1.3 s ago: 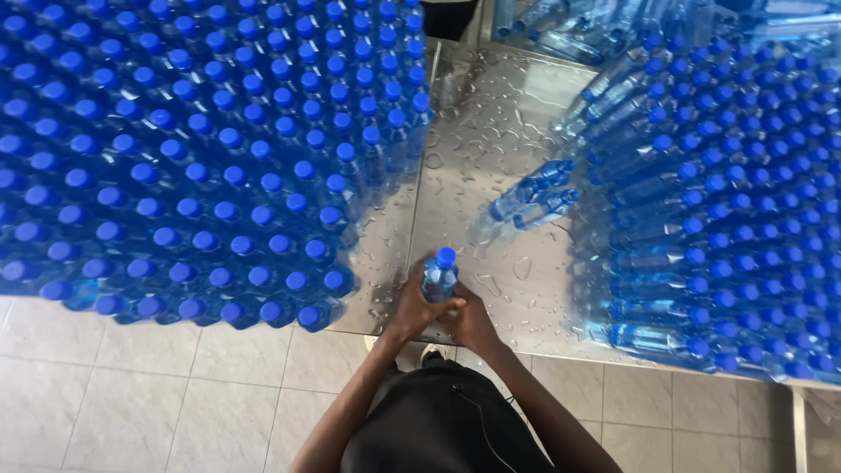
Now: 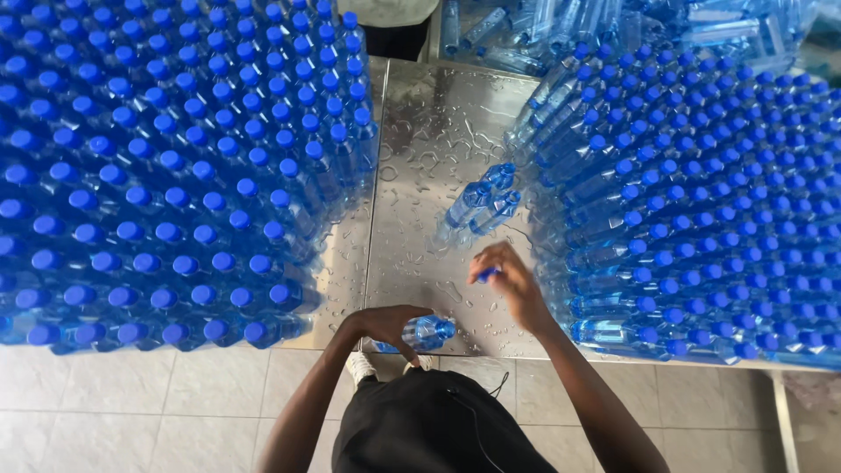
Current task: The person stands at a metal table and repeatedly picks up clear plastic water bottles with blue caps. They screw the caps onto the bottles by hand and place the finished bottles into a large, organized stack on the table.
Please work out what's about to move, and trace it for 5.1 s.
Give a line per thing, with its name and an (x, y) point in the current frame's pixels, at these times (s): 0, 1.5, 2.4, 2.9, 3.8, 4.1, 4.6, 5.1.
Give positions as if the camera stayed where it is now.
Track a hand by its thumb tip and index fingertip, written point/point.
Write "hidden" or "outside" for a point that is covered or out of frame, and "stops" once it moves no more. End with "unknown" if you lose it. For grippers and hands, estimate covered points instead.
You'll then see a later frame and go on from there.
clear water bottle: (418, 334) (429, 267) (429, 266) (430, 265) (419, 278) (425, 282) stops
blue bottle cap: (486, 275) hidden hidden hidden hidden (486, 260) (434, 284) (437, 285)
uncapped clear water bottle: (489, 217) (492, 264) (488, 266) (494, 256) (500, 212) stops
left hand: (418, 363)/(437, 312) (449, 286)/(433, 247) (451, 288)/(434, 247) (449, 285)/(434, 246) (441, 300)/(425, 262) stops
right hand: (488, 274)/(476, 274) (490, 282)/(498, 246) (491, 283)/(497, 247) (484, 275)/(492, 235) (482, 219)/(527, 199) (483, 257)/(486, 237) (427, 289)/(418, 256) (439, 279)/(417, 275)

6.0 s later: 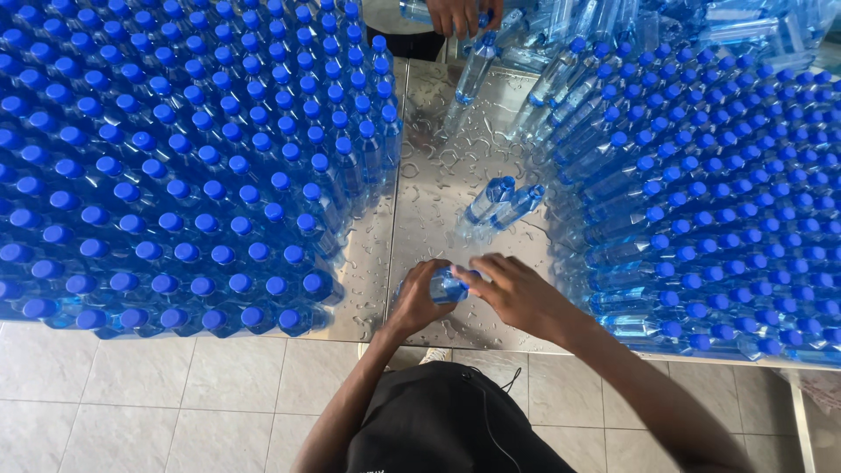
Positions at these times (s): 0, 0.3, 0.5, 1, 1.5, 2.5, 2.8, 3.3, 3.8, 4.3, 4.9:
clear water bottle: (443, 285) (439, 291) (446, 295) (443, 291) (462, 328) (501, 295) (550, 262) hidden hidden hidden hidden
blue bottle cap: (470, 276) (481, 295) (477, 286) (488, 284) (507, 312) (557, 304) (574, 248) hidden hidden hidden hidden
clear bottle with blue cap: (323, 288) (323, 288) (323, 288) (323, 288) (323, 288) (323, 288) (323, 288) (323, 288) (323, 288) (330, 292) (435, 280)
left hand: (454, 301)/(452, 264) (453, 307)/(460, 271) (457, 314)/(459, 273) (455, 310)/(456, 273) (476, 349)/(479, 314) (509, 299)/(520, 280) (555, 283)/(535, 241) (433, 327)/(423, 300) (363, 344)/(333, 328) (374, 325)/(342, 311) (409, 321)/(415, 322)
right hand: (472, 289)/(458, 270) (469, 280)/(490, 274) (473, 304)/(466, 285) (485, 287)/(484, 276) (489, 317)/(507, 318) (550, 282)/(557, 317) (565, 248)/(567, 242) (612, 163)/(632, 151) (320, 309)/(321, 274) (319, 310)/(325, 274) (434, 275)/(433, 268)

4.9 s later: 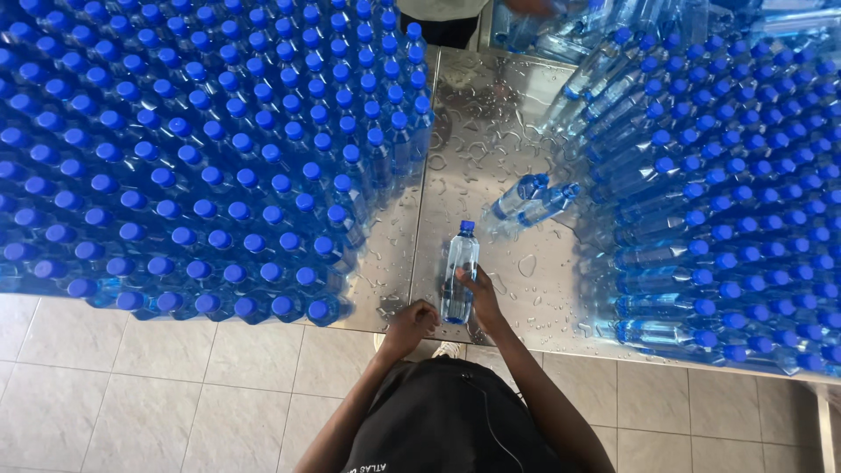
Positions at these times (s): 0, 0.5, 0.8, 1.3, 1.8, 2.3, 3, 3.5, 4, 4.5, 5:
clear bottle with blue cap: (460, 273) (462, 277) (465, 275) (470, 260) (469, 255) (482, 269) (493, 316) (515, 330) (574, 265) hidden hidden
left hand: (433, 313)/(438, 314) (437, 307)/(444, 306) (437, 306)/(445, 304) (499, 278)/(459, 240) (495, 273)/(470, 236) (482, 287)/(480, 252) (509, 340)/(506, 301) (536, 352)/(535, 328) (585, 294)/(562, 241) (436, 338)/(423, 315) (400, 330)/(386, 307)
right hand: (459, 268)/(457, 260) (459, 273)/(459, 268) (463, 272)/(462, 264) (463, 276)/(482, 249) (481, 295)/(488, 251) (513, 273)/(502, 248) (524, 301)/(538, 312) (563, 305)/(569, 328) (596, 253)/(598, 253) (589, 209)/(588, 205) (348, 242)/(356, 216)

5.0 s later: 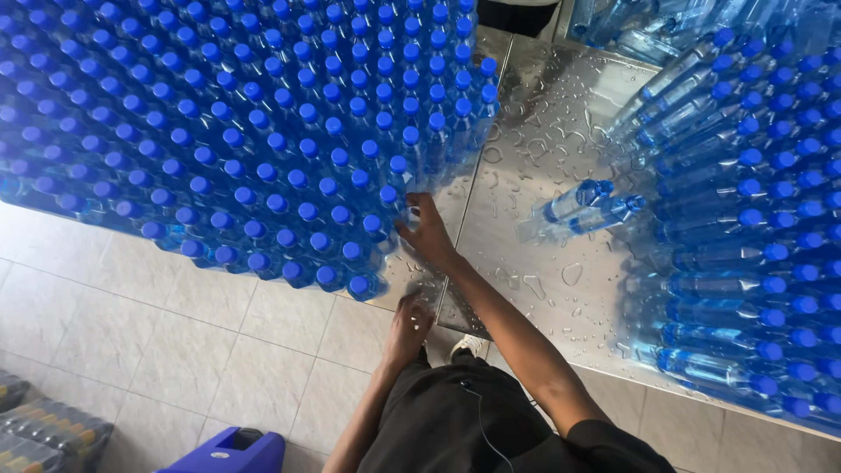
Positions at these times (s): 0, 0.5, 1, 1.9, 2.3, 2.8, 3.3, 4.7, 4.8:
clear bottle with blue cap: (397, 209) (409, 215) (499, 284) (496, 285) (515, 304) (520, 342) (577, 309) hidden hidden
clear bottle with blue cap: (380, 234) (380, 234) (380, 234) (380, 234) (380, 234) (380, 234) (380, 234) (442, 254) (461, 262)
left hand: (432, 316)/(422, 291) (439, 302)/(427, 278) (519, 311)/(506, 268) (504, 299)/(517, 267) (520, 329)/(523, 289) (539, 372)/(559, 347) (586, 324)/(600, 294) (448, 302)/(404, 258) (469, 282)/(429, 243)
right hand: (395, 221)/(406, 196) (397, 224)/(401, 189) (501, 297)/(536, 248) (555, 273)/(544, 278) (554, 285)/(565, 306) (575, 338)/(587, 347) (626, 313)/(624, 307) (433, 272)/(443, 231) (460, 284)/(481, 227)

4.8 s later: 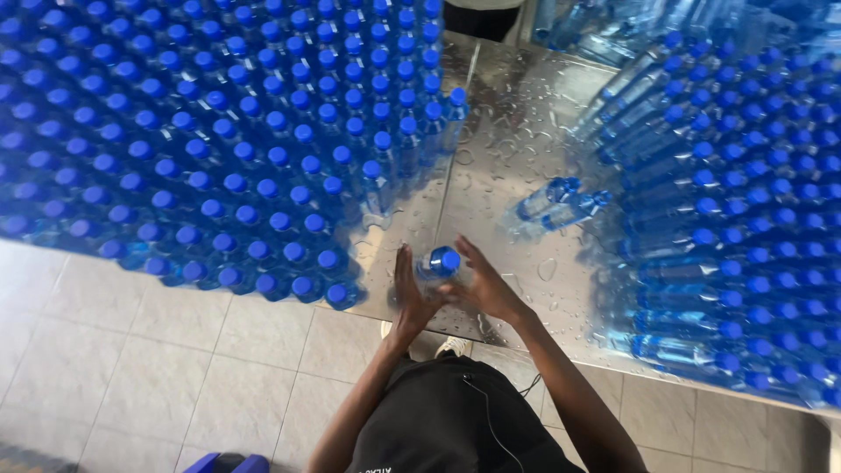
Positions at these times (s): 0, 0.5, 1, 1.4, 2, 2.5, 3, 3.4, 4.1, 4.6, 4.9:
clear bottle with blue cap: (440, 265) (487, 269) (478, 275) (481, 278) (486, 284) (500, 299) (545, 308) (613, 294) hidden hidden hidden
clear bottle with blue cap: (344, 296) (344, 296) (344, 296) (344, 296) (344, 296) (344, 296) (344, 296) (344, 296) (344, 296) (425, 296) (478, 302)
left hand: (449, 285)/(408, 248) (480, 284)/(475, 266) (475, 288)/(463, 275) (490, 306)/(471, 274) (484, 307)/(479, 272) (507, 325)/(492, 291) (543, 306)/(556, 297) (599, 321)/(598, 266) (356, 340)/(336, 329) (447, 321)/(414, 278) (479, 323)/(478, 280)
right hand: (440, 287)/(458, 231) (541, 254)/(532, 249) (523, 266)/(517, 252) (520, 265)/(509, 253) (535, 272)/(547, 306) (547, 269)/(555, 302) (580, 329)/(597, 347) (645, 280)/(653, 282) (354, 323)/(363, 269) (418, 330)/(425, 284) (511, 300)/(512, 276)

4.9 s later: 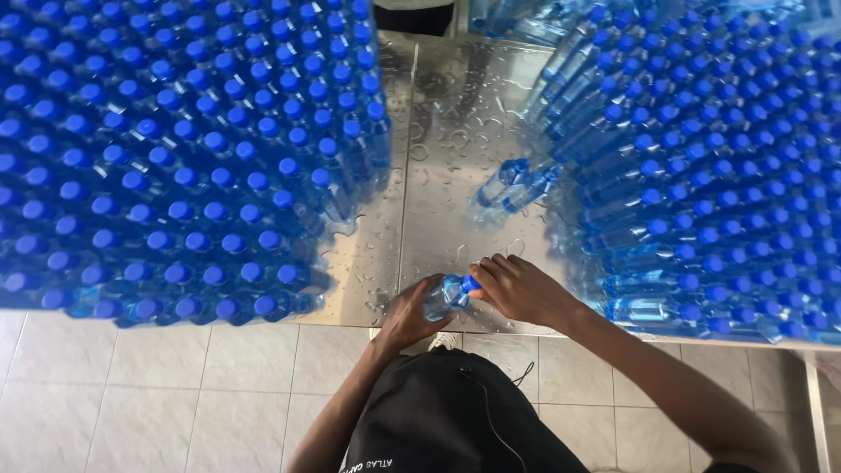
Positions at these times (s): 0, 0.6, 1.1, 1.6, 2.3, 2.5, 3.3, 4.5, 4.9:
clear bottle with blue cap: (444, 298) (453, 285) (460, 287) (492, 288) (640, 263) hidden hidden hidden hidden
clear bottle with blue cap: (301, 277) (301, 277) (301, 277) (301, 277) (301, 277) (301, 277) (362, 295) (440, 260) (438, 265)
left hand: (450, 318)/(443, 276) (451, 302)/(462, 264) (456, 304)/(465, 270) (494, 285)/(507, 274) (500, 309)/(504, 260) (403, 341)/(398, 314) (390, 311)/(326, 281) (444, 285)/(421, 254) (442, 283)/(428, 249)
right hand: (474, 291)/(472, 268) (496, 267)/(504, 277) (506, 275)/(505, 274) (534, 283)/(538, 308) (634, 251)/(651, 251) (581, 256)/(592, 242) (374, 315)/(373, 273) (470, 244)/(463, 228) (473, 234)/(468, 235)

